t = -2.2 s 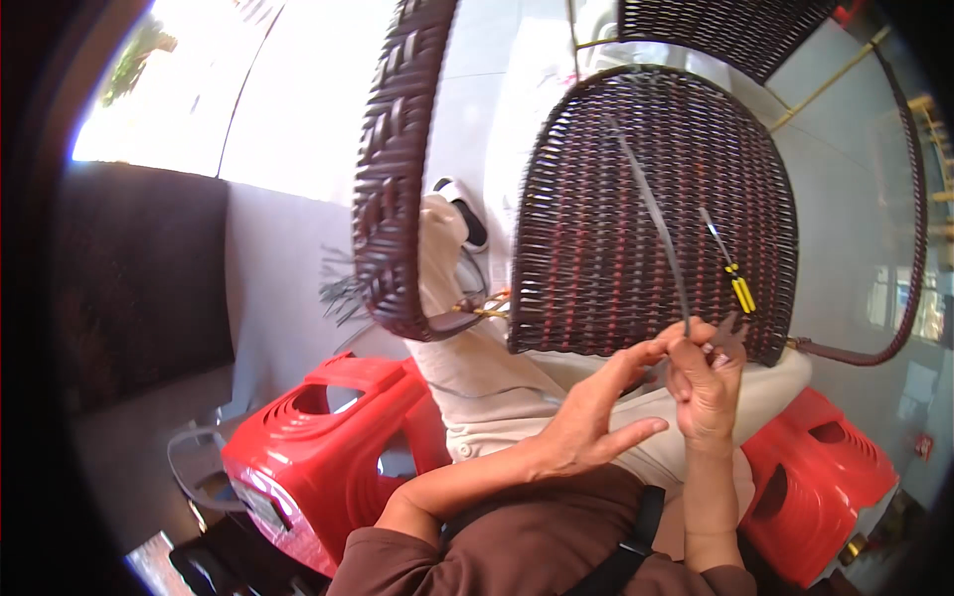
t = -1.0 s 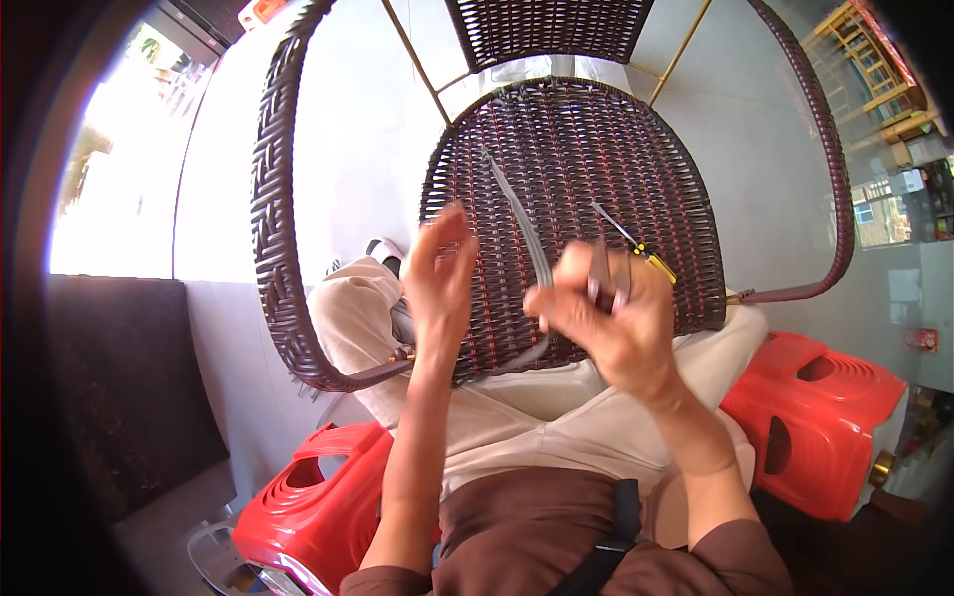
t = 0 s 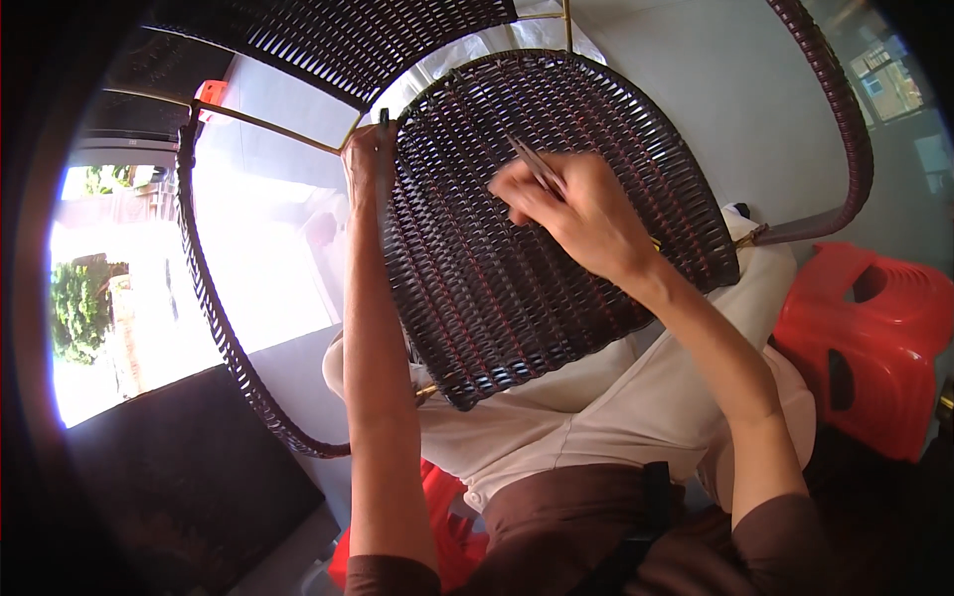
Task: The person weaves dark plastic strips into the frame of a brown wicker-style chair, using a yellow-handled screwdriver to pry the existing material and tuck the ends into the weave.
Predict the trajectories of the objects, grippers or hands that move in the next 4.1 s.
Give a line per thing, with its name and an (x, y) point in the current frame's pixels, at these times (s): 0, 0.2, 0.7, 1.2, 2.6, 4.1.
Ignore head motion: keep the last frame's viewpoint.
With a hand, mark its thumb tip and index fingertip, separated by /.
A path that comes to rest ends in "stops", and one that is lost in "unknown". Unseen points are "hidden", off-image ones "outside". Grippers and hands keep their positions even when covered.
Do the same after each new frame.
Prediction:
bunch of dark plastic strips: (383, 149) (372, 155) (360, 198) (358, 194) (430, 179) (469, 178)
small metal snips: (537, 165) (574, 275) (562, 284) (559, 282) (485, 219) hidden
left hand: (387, 126)/(385, 140) (390, 120)/(390, 133) (379, 124)/(383, 129) (378, 124)/(380, 127) (427, 252)/(427, 232) (449, 290)/(453, 288)
right hand: (503, 185)/(506, 211) (556, 277)/(561, 289) (554, 290)/(559, 290) (552, 285)/(557, 287) (441, 241)/(446, 246) (460, 292)/(466, 297)

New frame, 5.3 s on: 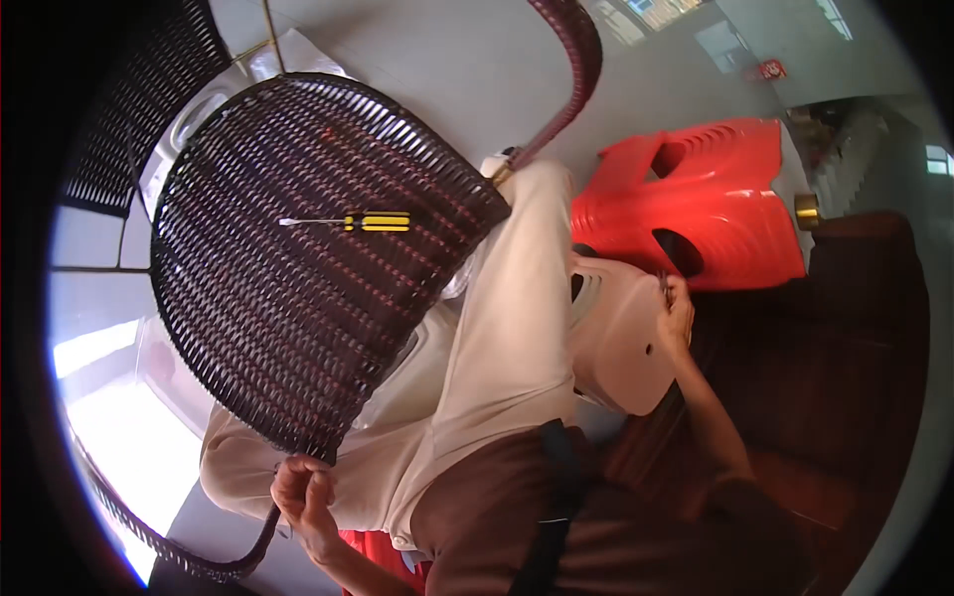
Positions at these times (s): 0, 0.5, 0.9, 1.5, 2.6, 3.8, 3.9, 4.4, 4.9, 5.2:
bunch of dark plastic strips: hidden (160, 184) (160, 184) (160, 184) (215, 281) (214, 283) (214, 283) (212, 280) (219, 263) (221, 260)
small metal snips: (665, 288) (654, 343) stops
yellow-handled screwdriver: (350, 222) (350, 222) (350, 222) (350, 222) (350, 222) (217, 265) (216, 263) (221, 265) stops
single dark plastic strip: hidden outside (260, 561) hidden hidden hidden hidden hidden hidden hidden
left hand: (319, 471)/(322, 472) outside outside (205, 577)/(185, 578) (189, 278)/(217, 271) (189, 306)/(203, 307) (189, 307)/(202, 306) (188, 303)/(204, 295) (189, 268)/(198, 271) (187, 264)/(201, 270)
right hand: (653, 291)/(660, 284) (641, 284)/(648, 268) (581, 221)/(578, 203) (188, 174)/(192, 168) (233, 313)/(230, 327) (232, 265)/(219, 246) (232, 262)/(218, 244) (243, 269)/(223, 248) stops

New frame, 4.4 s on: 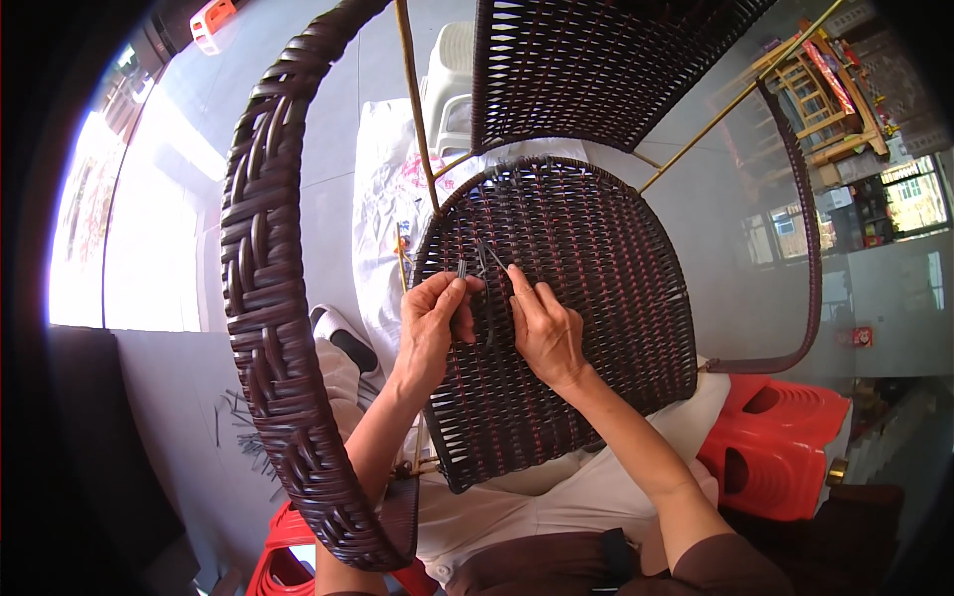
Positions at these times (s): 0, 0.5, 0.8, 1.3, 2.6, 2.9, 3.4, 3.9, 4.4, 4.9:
left hand: (460, 278)/(480, 286) (473, 249)/(472, 257) (468, 242)/(472, 258) (466, 242)/(470, 258) (466, 235)/(468, 256) (468, 236)/(464, 255) (467, 225)/(467, 257) (473, 253)/(476, 268) stops

